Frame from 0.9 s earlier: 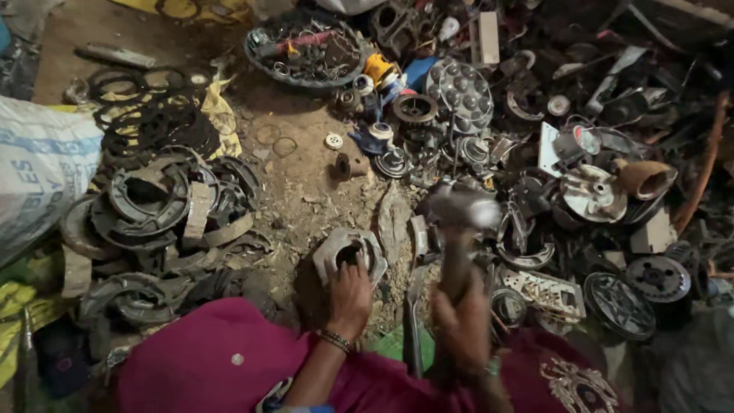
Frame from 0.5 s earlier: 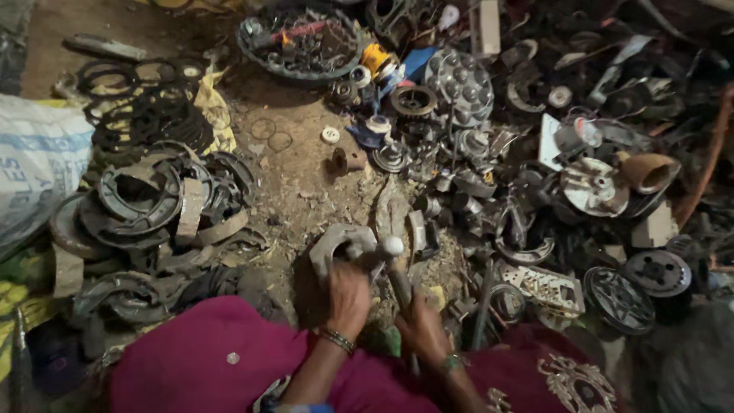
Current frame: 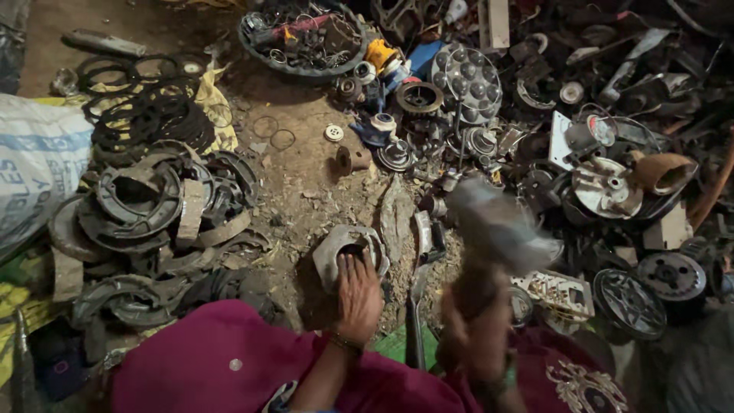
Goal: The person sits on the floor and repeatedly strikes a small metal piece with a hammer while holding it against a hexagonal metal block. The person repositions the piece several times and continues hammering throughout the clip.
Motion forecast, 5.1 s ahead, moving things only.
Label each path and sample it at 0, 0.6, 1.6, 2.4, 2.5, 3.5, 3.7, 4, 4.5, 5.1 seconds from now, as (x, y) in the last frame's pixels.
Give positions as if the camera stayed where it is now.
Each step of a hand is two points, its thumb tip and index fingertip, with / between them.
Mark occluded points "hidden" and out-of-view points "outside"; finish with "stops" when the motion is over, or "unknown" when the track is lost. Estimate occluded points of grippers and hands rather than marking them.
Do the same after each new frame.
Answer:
steel hammer with wooden handle: (489, 255) (542, 270) (420, 265) (475, 250) (500, 255) (411, 277) (452, 260) (423, 273) (448, 266) (434, 268)
left hand: (374, 277)/(362, 251) (374, 277)/(363, 248) (358, 275)/(352, 244) (366, 282)/(358, 250) (368, 282)/(362, 250) (362, 274)/(352, 242) (369, 280)/(362, 249) (367, 275)/(365, 247) (358, 274)/(361, 257) (363, 282)/(363, 276)
right hand: (444, 298)/(472, 271) (472, 303)/(501, 284) (418, 318)/(434, 293) (451, 310)/(471, 280) (457, 305)/(481, 283) (404, 321)/(426, 281) (438, 319)/(455, 289) (413, 318)/(430, 286) (435, 321)/(455, 285) (427, 322)/(439, 295)

